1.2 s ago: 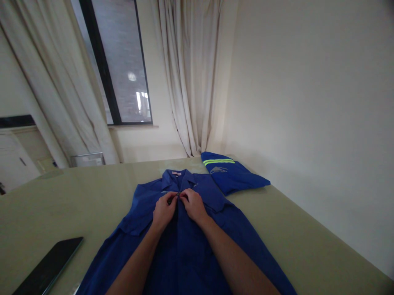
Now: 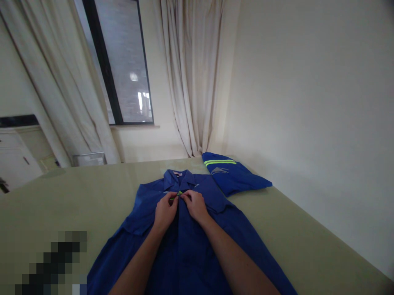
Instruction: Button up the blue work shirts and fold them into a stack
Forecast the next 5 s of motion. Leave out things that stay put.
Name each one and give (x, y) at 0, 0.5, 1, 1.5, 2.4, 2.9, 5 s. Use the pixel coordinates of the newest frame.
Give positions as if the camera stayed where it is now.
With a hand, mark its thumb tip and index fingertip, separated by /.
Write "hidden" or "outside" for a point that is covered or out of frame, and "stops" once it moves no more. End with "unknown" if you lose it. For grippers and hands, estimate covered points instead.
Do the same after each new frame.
blue work shirt with thin reflective stripes: (182, 229) (181, 229) (181, 230) (182, 231) (175, 232) (183, 235) (84, 199)
blue work shirt with wide reflective stripes: (235, 175) (235, 175) (235, 175) (235, 175) (235, 175) (235, 175) (208, 211)
left hand: (177, 197)/(180, 196) (176, 196)/(178, 196) (177, 196)/(179, 196) (178, 196)/(182, 195) (132, 201)/(136, 192) (188, 211)/(195, 201) (206, 220)/(209, 223)
right hand: (182, 195)/(180, 197) (180, 197)/(179, 198) (182, 197)/(178, 198) (183, 195)/(183, 198) (228, 170)/(228, 164) (197, 220)/(196, 205) (240, 204)/(234, 206)

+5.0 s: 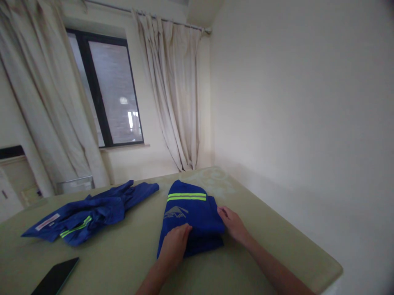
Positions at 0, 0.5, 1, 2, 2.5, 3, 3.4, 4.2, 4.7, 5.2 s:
blue work shirt with wide reflective stripes: (191, 218) (155, 228) (181, 228) (181, 242) (189, 217) (191, 245) (193, 252) (190, 247) (185, 228) (179, 228)
right hand: (217, 208)/(214, 211) (201, 238)/(199, 218) (227, 206)/(227, 203) (247, 216)/(247, 223) (229, 210)/(225, 214) (238, 215)/(241, 220) (204, 225)/(205, 215) (207, 226)/(206, 212) (191, 207)/(193, 198) (190, 203)/(189, 202)

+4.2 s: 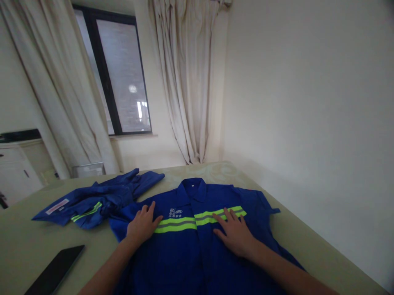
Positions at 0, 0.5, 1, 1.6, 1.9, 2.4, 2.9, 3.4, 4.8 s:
blue work shirt with wide reflective stripes: (198, 246) (192, 225) (186, 225) (194, 217) (194, 219) (194, 219) (192, 216) (192, 215) (193, 221)
left hand: (158, 213)/(154, 206) (157, 181)/(163, 170) (174, 257)/(179, 229) (194, 228)/(194, 213) (188, 241)/(195, 241) (199, 248)/(208, 240) (192, 236)/(197, 233) (193, 234)/(192, 230) (183, 233)/(191, 232)
right hand: (217, 226)/(216, 210) (199, 202)/(201, 193) (199, 199)/(198, 197) (211, 198)/(212, 192) (201, 248)/(199, 235) (205, 231)/(202, 222) (197, 234)/(198, 232) (196, 230)/(196, 231) (197, 235)/(194, 225)

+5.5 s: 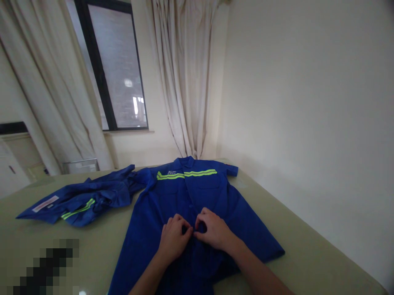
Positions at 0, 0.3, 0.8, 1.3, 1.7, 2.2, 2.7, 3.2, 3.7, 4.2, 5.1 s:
blue work shirt with wide reflective stripes: (191, 217) (191, 218) (190, 218) (190, 219) (190, 219) (190, 218) (191, 221) (195, 228) stops
left hand: (189, 227)/(189, 231) (187, 223)/(189, 228) (187, 216)/(188, 223) (185, 216)/(188, 221) (186, 217)/(188, 220) (185, 218)/(190, 222) (189, 237)/(199, 231) (188, 216)/(190, 223) (192, 209)/(193, 214) (193, 221)/(198, 215) (188, 210)/(194, 210)
right hand: (195, 235)/(196, 229) (195, 230)/(192, 227) (192, 226)/(191, 224) (190, 222)/(188, 223) (191, 221)/(189, 221) (189, 222)/(192, 223) (200, 214)/(201, 217) (195, 218)/(194, 220) (193, 213)/(192, 218) (204, 216)/(200, 211) (195, 213)/(194, 213)

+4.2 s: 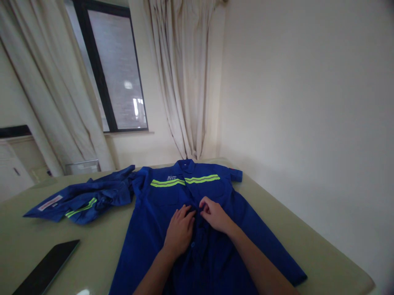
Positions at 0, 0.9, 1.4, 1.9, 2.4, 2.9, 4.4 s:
blue work shirt with wide reflective stripes: (193, 227) (194, 225) (193, 228) (197, 236) (191, 238) (193, 234) (194, 233)
left hand: (192, 219)/(197, 212) (187, 208)/(193, 208) (188, 207)/(191, 208) (193, 220)/(196, 209) (186, 224)/(191, 220) (182, 206)/(186, 206) (187, 225)/(187, 211)
right hand: (203, 214)/(198, 209) (194, 211)/(193, 211) (195, 209)/(193, 212) (201, 208)/(198, 204) (197, 207)/(189, 201) (189, 205)/(187, 207) (197, 196)/(192, 193)

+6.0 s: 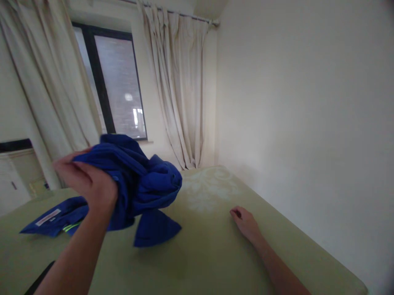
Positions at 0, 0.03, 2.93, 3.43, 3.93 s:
blue work shirt with wide reflective stripes: (132, 184) (125, 180) hidden (184, 221) (185, 211)

